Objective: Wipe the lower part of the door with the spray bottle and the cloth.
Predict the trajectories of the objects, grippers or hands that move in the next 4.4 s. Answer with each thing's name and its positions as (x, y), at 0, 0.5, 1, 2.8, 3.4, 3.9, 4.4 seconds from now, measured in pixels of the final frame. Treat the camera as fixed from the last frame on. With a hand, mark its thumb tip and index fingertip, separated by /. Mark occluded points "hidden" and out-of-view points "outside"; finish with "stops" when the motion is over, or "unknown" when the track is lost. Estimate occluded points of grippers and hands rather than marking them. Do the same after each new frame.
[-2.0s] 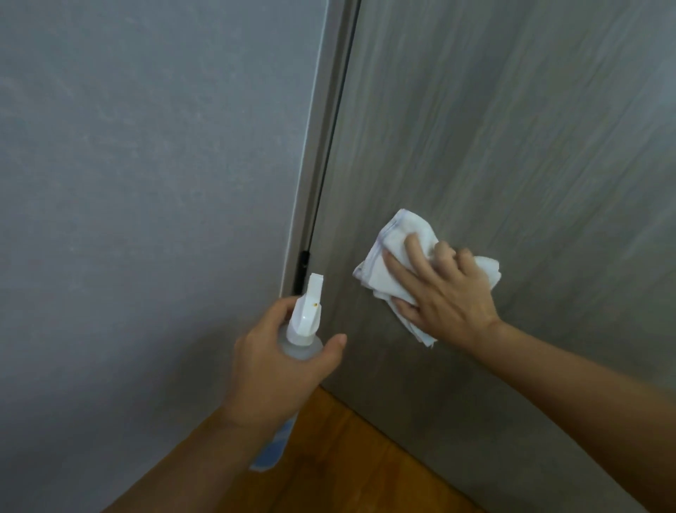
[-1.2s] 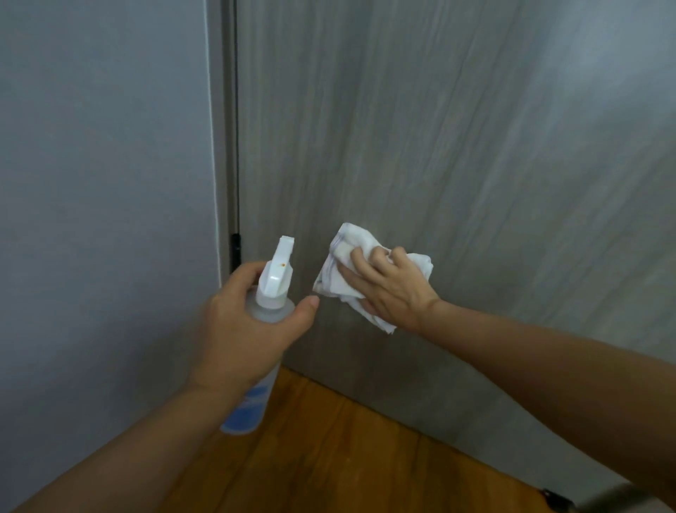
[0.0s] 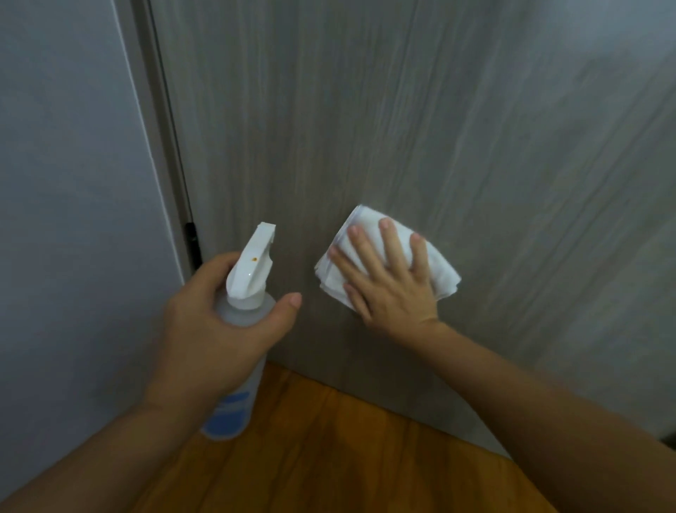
translucent spray bottle with white trigger: (242, 333) (237, 335) (303, 353) hidden hidden (665, 440) (648, 433)
white cloth: (382, 259) (353, 307) (403, 312) hidden hidden outside (586, 344)
left hand: (290, 300)/(265, 260) (295, 304)/(263, 251) (380, 318)/(327, 263) unknown
right hand: (352, 280)/(343, 240) (341, 330)/(315, 296) (384, 330)/(401, 283) unknown

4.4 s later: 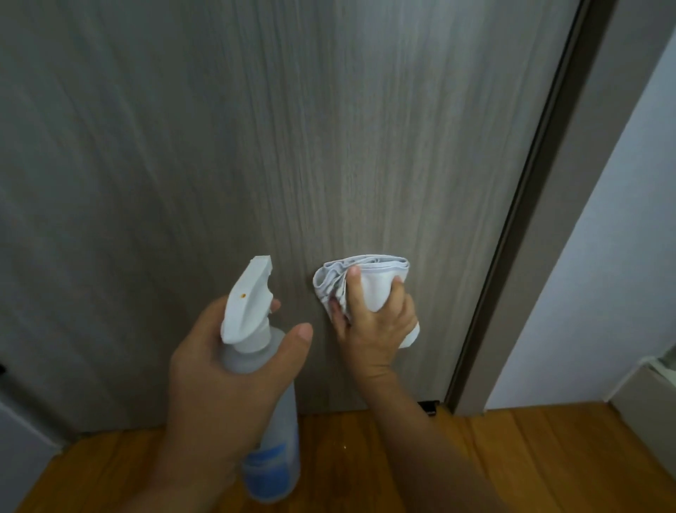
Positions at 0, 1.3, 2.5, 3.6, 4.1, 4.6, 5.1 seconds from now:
translucent spray bottle with white trigger: (258, 379) (105, 405) outside outside outside outside outside
white cloth: (368, 293) (343, 325) (325, 314) (128, 342) (114, 329) (97, 312) (217, 207)
left hand: (305, 342)/(274, 294) (142, 354)/(121, 312) outside outside outside outside outside
right hand: (336, 294)/(362, 267) (321, 323)/(354, 306) (301, 319)/(329, 295) (109, 352)/(95, 320) unknown

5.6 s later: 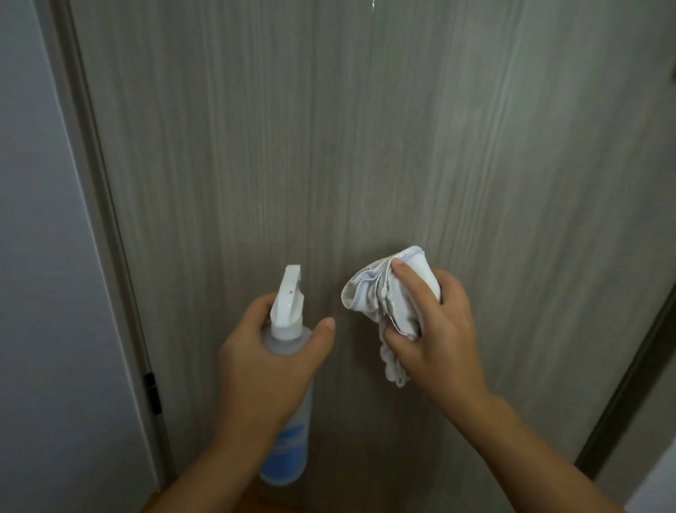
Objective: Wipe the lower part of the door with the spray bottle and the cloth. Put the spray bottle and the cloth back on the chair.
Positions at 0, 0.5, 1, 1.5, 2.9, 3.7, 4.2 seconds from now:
translucent spray bottle with white trigger: (286, 372) outside hidden hidden hidden hidden hidden
white cloth: (395, 301) (414, 40) outside hidden hidden hidden hidden
left hand: (331, 324)/(304, 308) outside outside unknown
right hand: (389, 322)/(399, 264) (409, 69)/outside outside unknown

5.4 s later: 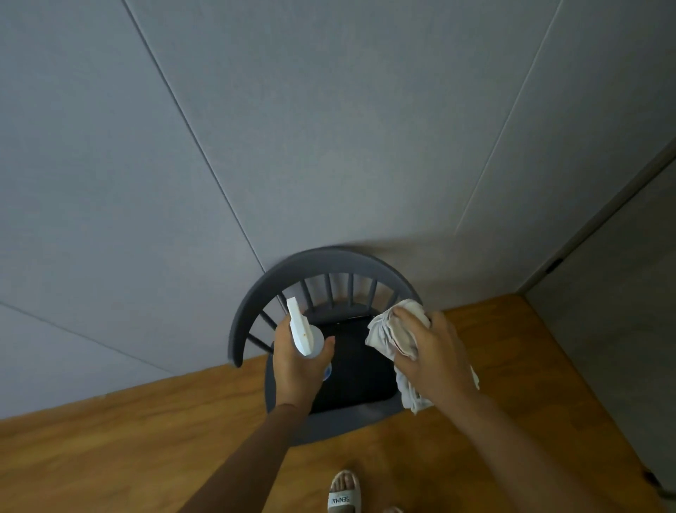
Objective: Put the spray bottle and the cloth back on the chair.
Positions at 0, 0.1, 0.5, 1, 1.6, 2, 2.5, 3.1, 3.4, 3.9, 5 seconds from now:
translucent spray bottle with white trigger: (311, 341) (308, 341) (307, 332) (301, 326) stops
white cloth: (402, 343) (396, 345) (374, 349) (360, 344) (352, 341) (345, 338) (346, 319) (373, 262) (373, 253) (354, 330) (353, 341)
left hand: (334, 340)/(299, 314) (330, 340)/(297, 314) (326, 336)/(304, 314) (317, 329)/(298, 313) (314, 333)/(288, 312) (312, 335)/(307, 327) (348, 314)/(349, 302) (343, 250)/(335, 242) (340, 227)/(337, 220) (333, 311)/(325, 305) (351, 348)/(340, 326)
right hand: (392, 355)/(396, 311) (386, 360)/(390, 316) (364, 364)/(371, 325) (357, 356)/(361, 322) (349, 350)/(353, 317) (342, 356)/(351, 306) (351, 346)/(351, 291) (409, 252)/(410, 247) (413, 217)/(411, 225) (373, 316)/(373, 307) (366, 347)/(364, 323)

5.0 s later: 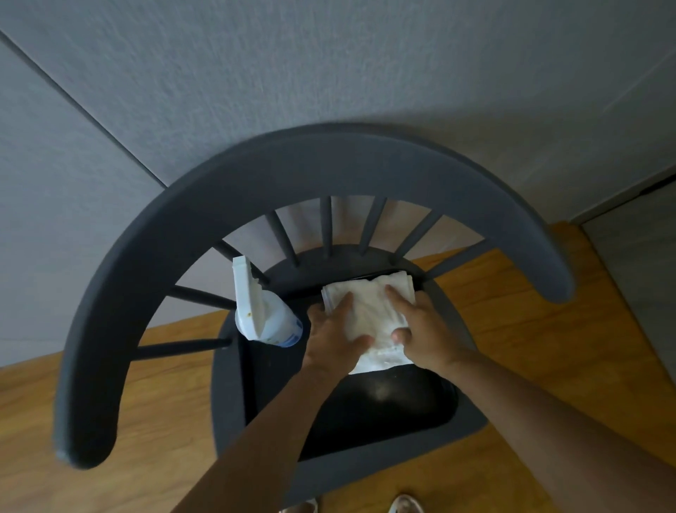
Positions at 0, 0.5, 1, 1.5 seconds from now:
left hand: (370, 337)/(348, 292) (373, 338)/(351, 293) (378, 344)/(363, 298) (379, 340)/(359, 293)
right hand: (396, 329)/(391, 286) (400, 327)/(392, 283) (382, 342)/(380, 300) (382, 339)/(381, 298)

